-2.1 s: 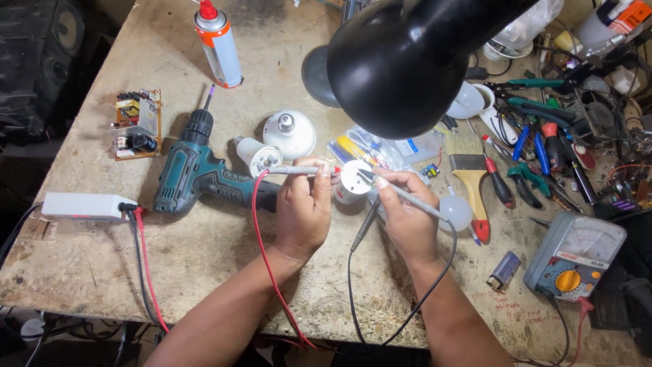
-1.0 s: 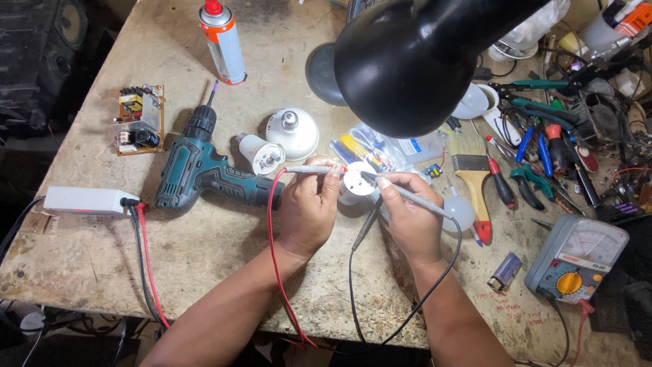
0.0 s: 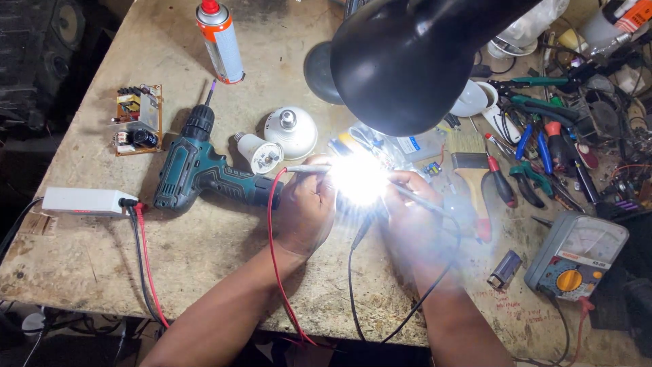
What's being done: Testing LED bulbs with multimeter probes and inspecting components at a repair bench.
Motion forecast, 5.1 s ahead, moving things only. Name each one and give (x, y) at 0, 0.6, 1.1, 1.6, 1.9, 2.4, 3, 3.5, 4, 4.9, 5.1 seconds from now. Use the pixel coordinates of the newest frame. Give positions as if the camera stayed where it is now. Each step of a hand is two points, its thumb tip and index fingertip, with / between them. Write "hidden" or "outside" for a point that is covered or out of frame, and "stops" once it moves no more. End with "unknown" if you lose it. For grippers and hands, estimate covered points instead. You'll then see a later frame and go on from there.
right hand: (390, 192)/(385, 186) (385, 177)/(384, 176) (382, 178)/(381, 179) (382, 180)/(380, 180) (381, 180)/(379, 180) (388, 190)/(385, 185) (382, 178)/(381, 180) stops

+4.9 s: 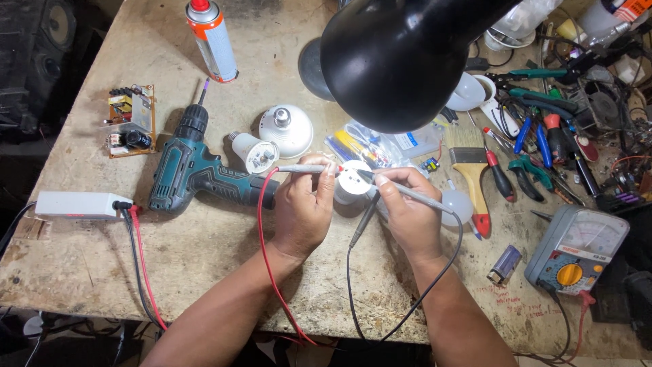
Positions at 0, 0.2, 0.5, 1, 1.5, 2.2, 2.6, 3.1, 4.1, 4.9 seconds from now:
grey test probe with red tip and red lead: (308, 168) (308, 168) (308, 168) (308, 168) (308, 168) (302, 168) (293, 164) (292, 163) (290, 166) (297, 170)
grey test probe with black tip and black lead: (407, 192) (407, 191) (408, 192) (407, 191) (409, 190) (415, 195) (416, 193) (418, 194) (426, 196) (388, 200)
left hand: (330, 164)/(329, 163) (329, 165)/(329, 163) (329, 165)/(329, 163) (330, 165)/(330, 164) (329, 165)/(330, 164) (324, 165)/(327, 164) (313, 161)/(320, 162) (315, 159)/(322, 162) (309, 162)/(317, 164) (317, 162)/(324, 155)
right hand: (381, 175)/(379, 175) (381, 179)/(379, 176) (380, 177)/(378, 175) (380, 176)/(378, 174) (382, 178)/(379, 175) (384, 175)/(381, 177) (388, 174)/(387, 176) (390, 175)/(387, 176) (402, 172)/(397, 167) (343, 197)/(371, 171)

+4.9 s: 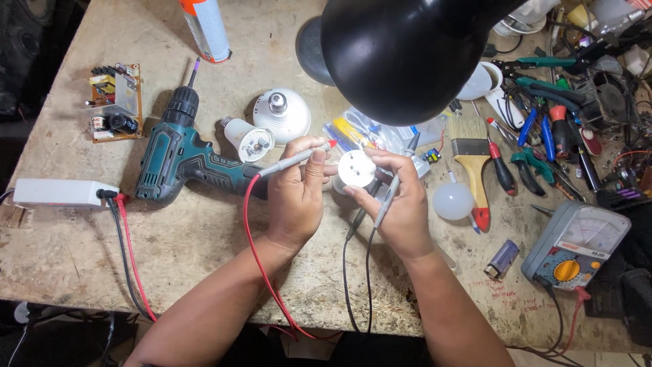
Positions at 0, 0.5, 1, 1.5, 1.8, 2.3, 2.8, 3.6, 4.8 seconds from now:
grey test probe with red tip and red lead: (295, 159) (295, 159) (297, 159) (296, 162) (298, 163) (302, 166) (304, 163) (308, 166) (309, 167)
grey test probe with black tip and black lead: (391, 192) (391, 191) (391, 188) (389, 195) (388, 193) (429, 196) (417, 192) stops
left hand: (317, 150)/(324, 143) (318, 150)/(325, 143) (319, 151)/(325, 145) (320, 152)/(326, 148) (322, 153)/(328, 149) (324, 156)/(331, 152) (328, 156)/(333, 158) (334, 158)/(335, 159) (333, 163)/(335, 163)
right hand: (344, 188)/(374, 161) (344, 192)/(379, 159) (344, 193)/(379, 158) (341, 198)/(379, 160) (341, 198)/(380, 160) (418, 164)/(410, 144) (393, 169)/(400, 159) (386, 176)/(386, 170) (388, 183)/(384, 176)

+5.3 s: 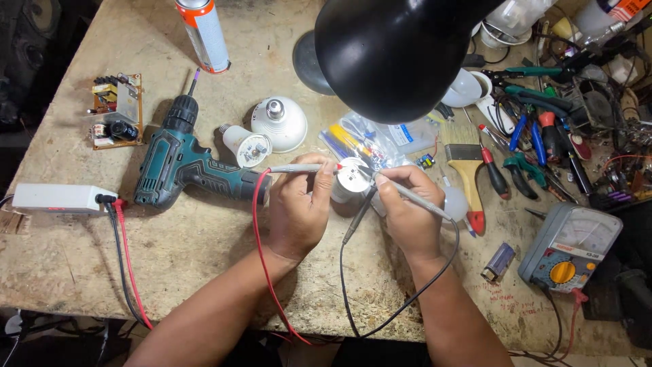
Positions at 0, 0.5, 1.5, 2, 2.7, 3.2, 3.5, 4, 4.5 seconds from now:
grey test probe with red tip and red lead: (303, 168) (297, 167) (309, 173) (313, 174) (315, 173) (328, 165) (297, 161) (193, 193) (202, 224)
grey test probe with black tip and black lead: (409, 195) (406, 194) (406, 199) (406, 197) (416, 200) (414, 193) (419, 200) (251, 241) (255, 249)
left hand: (327, 161)/(331, 163) (322, 161)/(326, 163) (337, 166)/(333, 167) (339, 166)/(334, 168) (326, 177)/(331, 172) (332, 169)/(333, 165) (301, 159)/(303, 148) (181, 208)/(193, 196) (192, 253)/(203, 242)
right hand: (381, 176)/(381, 172) (381, 175)/(381, 171) (377, 181)/(378, 176) (378, 181)/(378, 176) (383, 189)/(381, 179) (387, 176)/(389, 173) (396, 178)/(396, 171) (256, 249)/(241, 238) (272, 267)/(251, 254)

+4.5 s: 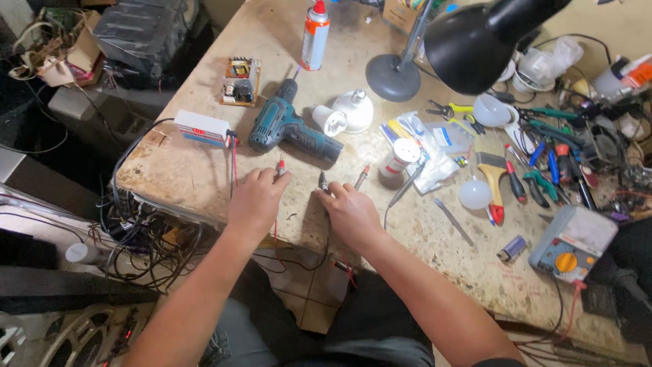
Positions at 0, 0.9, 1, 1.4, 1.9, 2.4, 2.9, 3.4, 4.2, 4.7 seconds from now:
grey test probe with red tip and red lead: (279, 173) (259, 199) stops
grey test probe with black tip and black lead: (325, 190) (319, 203) stops
white magnifying glass: (514, 128) (514, 128) (515, 129) (515, 130) (516, 131) (540, 126) (454, 132) (464, 134) (470, 138) (469, 137)
white box-shaped LED tester: (202, 128) (202, 128) (202, 128) (202, 128) (202, 128) (202, 128) (202, 128) (202, 128) (172, 131) (172, 136)
right hand: (333, 207)/(319, 194) (508, 157)/(505, 147) (512, 138)/(513, 128) (512, 130)/(523, 127) (508, 136)/(528, 142) (517, 142)/(533, 138) (444, 147)/(448, 143) (452, 148)/(455, 142) (456, 152)/(461, 145) (454, 152)/(460, 148)

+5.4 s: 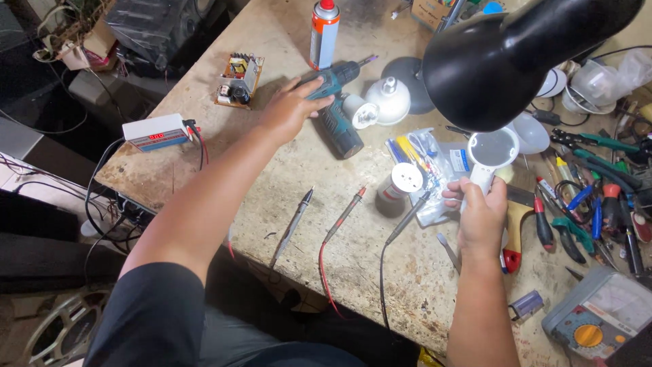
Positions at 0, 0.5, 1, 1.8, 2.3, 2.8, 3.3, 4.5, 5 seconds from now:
grey test probe with red tip and red lead: (246, 204) (246, 204) (249, 180) (243, 141) stops
grey test probe with black tip and black lead: (293, 224) (303, 214) (256, 193) (251, 151) stops
white magnifying glass: (486, 166) (479, 167) (480, 167) (492, 167) (468, 173) (469, 164) (427, 198) (441, 213) (441, 212)
power supply circuit board with heatsink: (238, 80) (238, 80) (238, 80) (246, 62) (294, 38) stops
left hand: (308, 113)/(329, 103) (316, 232)/(303, 218) (252, 202)/(255, 190) (251, 82)/(239, 66) (322, 57)/(318, 41) (409, 193)/(417, 159) (417, 194)/(417, 152) (414, 189)/(423, 161) (413, 193)/(423, 162)
right hand: (464, 181)/(473, 176) (461, 182)/(469, 175) (462, 182)/(471, 175) (470, 179)/(480, 175) (453, 176)/(454, 174) (455, 183)/(464, 170) (430, 216)/(435, 187) (441, 236)/(449, 204) (439, 234)/(448, 204)

